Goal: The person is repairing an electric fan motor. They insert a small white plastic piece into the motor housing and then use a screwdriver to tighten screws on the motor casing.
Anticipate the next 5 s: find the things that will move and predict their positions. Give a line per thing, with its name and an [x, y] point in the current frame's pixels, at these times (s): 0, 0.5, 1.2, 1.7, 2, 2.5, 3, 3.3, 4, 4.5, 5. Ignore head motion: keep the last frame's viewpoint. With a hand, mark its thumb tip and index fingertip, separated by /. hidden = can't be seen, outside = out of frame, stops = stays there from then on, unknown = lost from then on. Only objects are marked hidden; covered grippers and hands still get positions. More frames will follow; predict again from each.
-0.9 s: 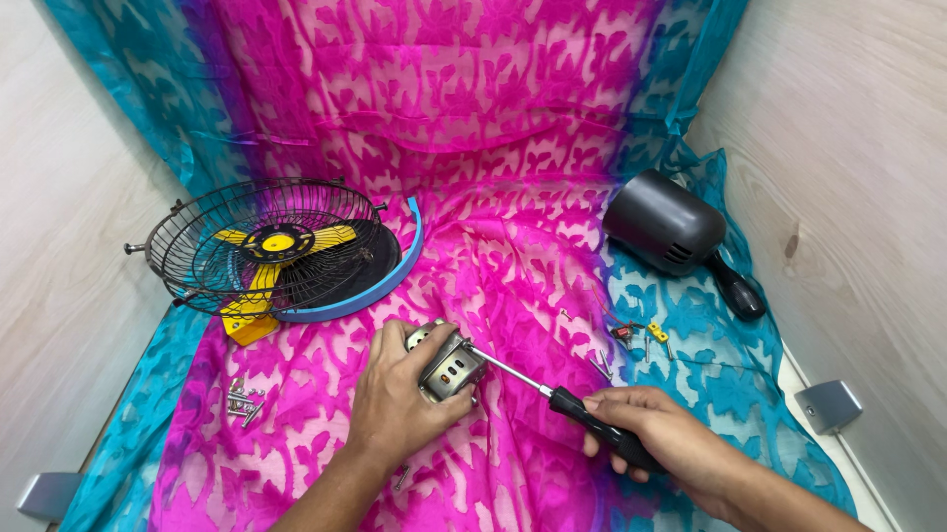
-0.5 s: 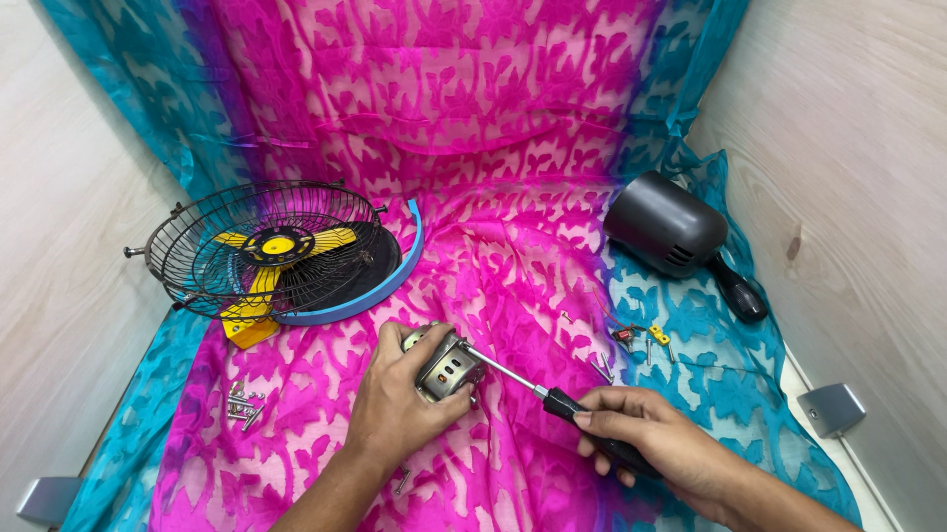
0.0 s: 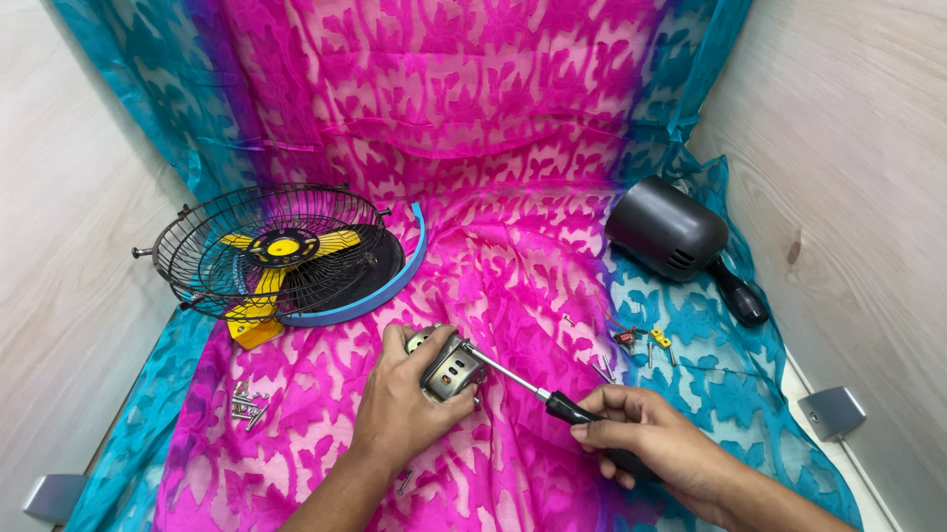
black-handled screwdriver: [561, 406] [558, 400] [556, 388] [555, 394] [554, 387] [554, 391] [551, 388] [550, 389] [549, 392] stops
right hand: [574, 431]/[572, 429] [578, 423]/[574, 416] [576, 420]/[568, 398] [570, 410]/[575, 410] [579, 417]/[576, 404] [572, 399]/[581, 420] [574, 419]/[570, 385] [565, 416]/[561, 403] [571, 425]/[571, 413] [570, 424]/[570, 410] [566, 429]/[569, 421]

